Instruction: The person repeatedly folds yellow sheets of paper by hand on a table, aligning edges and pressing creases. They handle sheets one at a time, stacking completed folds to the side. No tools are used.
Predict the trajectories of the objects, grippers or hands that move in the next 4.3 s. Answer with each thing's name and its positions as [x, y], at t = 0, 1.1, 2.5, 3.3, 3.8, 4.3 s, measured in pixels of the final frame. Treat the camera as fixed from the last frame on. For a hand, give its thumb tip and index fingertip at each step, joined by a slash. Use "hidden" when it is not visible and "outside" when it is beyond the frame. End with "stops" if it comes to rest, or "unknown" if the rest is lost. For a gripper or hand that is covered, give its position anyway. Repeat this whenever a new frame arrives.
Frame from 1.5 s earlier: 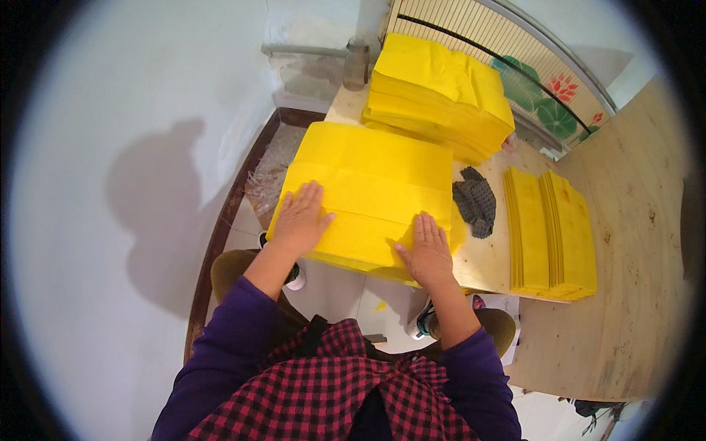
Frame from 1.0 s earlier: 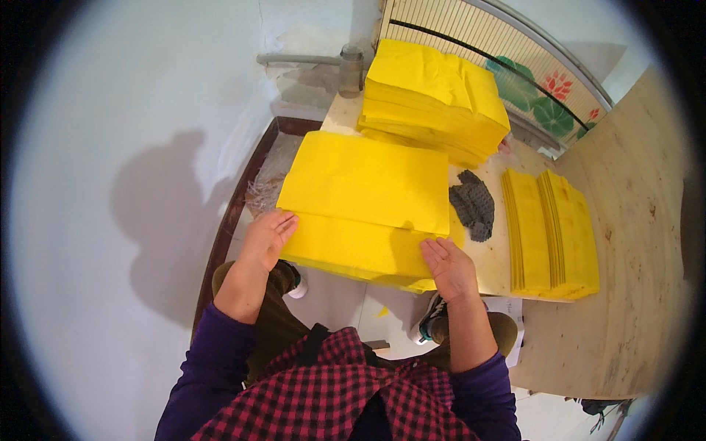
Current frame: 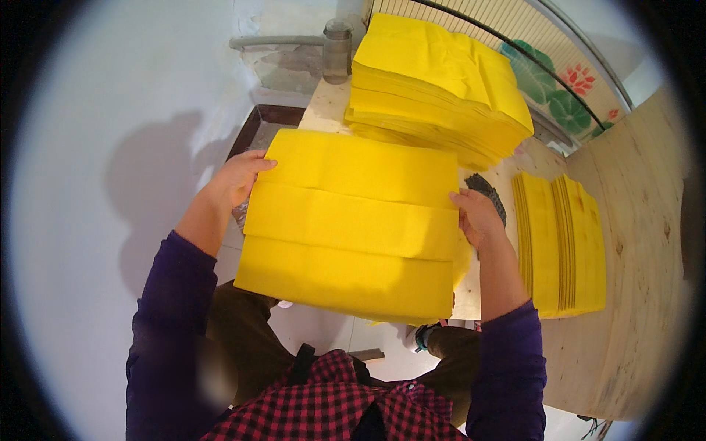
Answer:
yellow paper sheet: [359, 198] [353, 211] [348, 216] [331, 211] [331, 209] [354, 208]
left hand: [275, 162]/[279, 156] [266, 186]/[267, 180] [261, 197]/[262, 190] [263, 196]/[267, 185] [246, 178]/[259, 169] [344, 211]/[331, 176]
right hand: [452, 192]/[446, 191] [442, 217]/[445, 210] [450, 207]/[458, 180] [386, 220]/[400, 182] [382, 224]/[398, 185] [383, 223]/[404, 186]

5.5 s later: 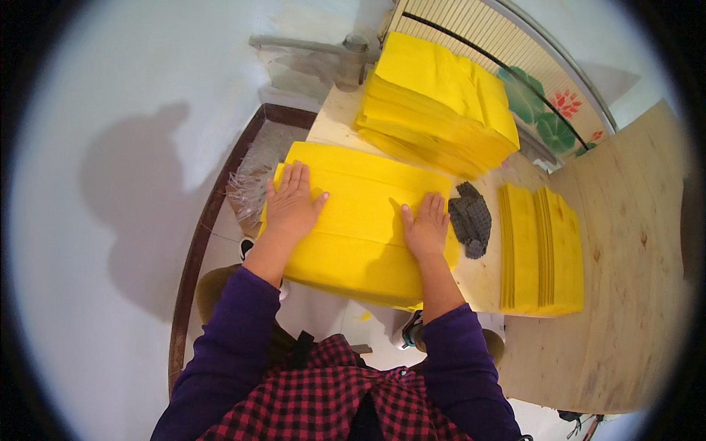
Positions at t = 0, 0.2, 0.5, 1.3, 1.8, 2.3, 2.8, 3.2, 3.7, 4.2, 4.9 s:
yellow paper sheet: [359, 202] [357, 201] [363, 199] [354, 203] [353, 202] [397, 236] [468, 281] [516, 265] [515, 254] [518, 255] [521, 256]
left hand: [322, 194]/[302, 165] [297, 188]/[276, 166] [353, 187]/[339, 160] [266, 194]/[250, 173] [308, 243]/[308, 227] [334, 230]/[351, 222] [435, 238]/[437, 222] [508, 209]/[508, 204] [512, 198]/[510, 198] [514, 201]/[512, 189] [514, 252]/[499, 241]
right hand: [404, 208]/[432, 194] [408, 207]/[436, 197] [373, 192]/[397, 171] [427, 205]/[434, 192] [431, 202]/[437, 191] [470, 233]/[469, 224] [499, 337]/[507, 327] [529, 323]/[537, 316] [527, 304]/[530, 299] [524, 306]/[531, 300] [523, 334]/[523, 326]

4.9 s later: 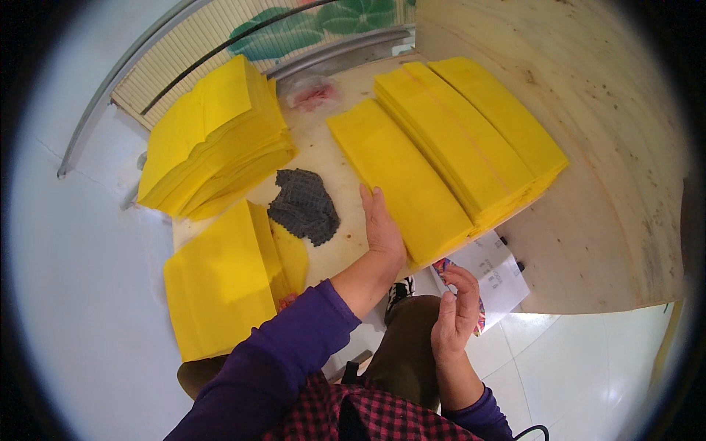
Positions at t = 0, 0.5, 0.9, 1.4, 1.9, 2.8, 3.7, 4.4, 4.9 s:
left hand: [374, 190]/[368, 184] [330, 203]/[333, 188] [208, 294]/[216, 258] [276, 331]/[264, 309] [279, 325]/[272, 308] [272, 324]/[270, 307] [274, 323]/[270, 309] [257, 311]/[257, 307] [274, 320]/[270, 314]
right hand: [448, 292]/[447, 277] [442, 280]/[446, 280] [437, 268]/[442, 268] [363, 339]/[366, 335] [360, 336]/[363, 331] [352, 338]/[356, 335] [286, 323]/[286, 331] [289, 319]/[290, 330] [287, 318]/[292, 330]

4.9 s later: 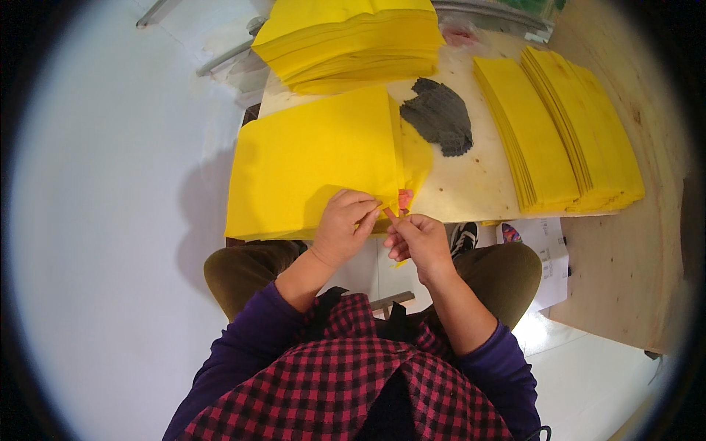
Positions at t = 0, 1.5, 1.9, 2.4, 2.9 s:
yellow paper sheet: [313, 163] [293, 167] [304, 165] [301, 164] [297, 163]
left hand: [376, 213]/[375, 205] [246, 191]/[246, 183] [255, 145]/[257, 137] [252, 145]/[256, 138] [249, 162]/[252, 154]
right hand: [394, 215]/[391, 230] [377, 162]/[374, 153] [371, 116]/[374, 106] [373, 112]/[375, 102] [383, 117]/[384, 106]

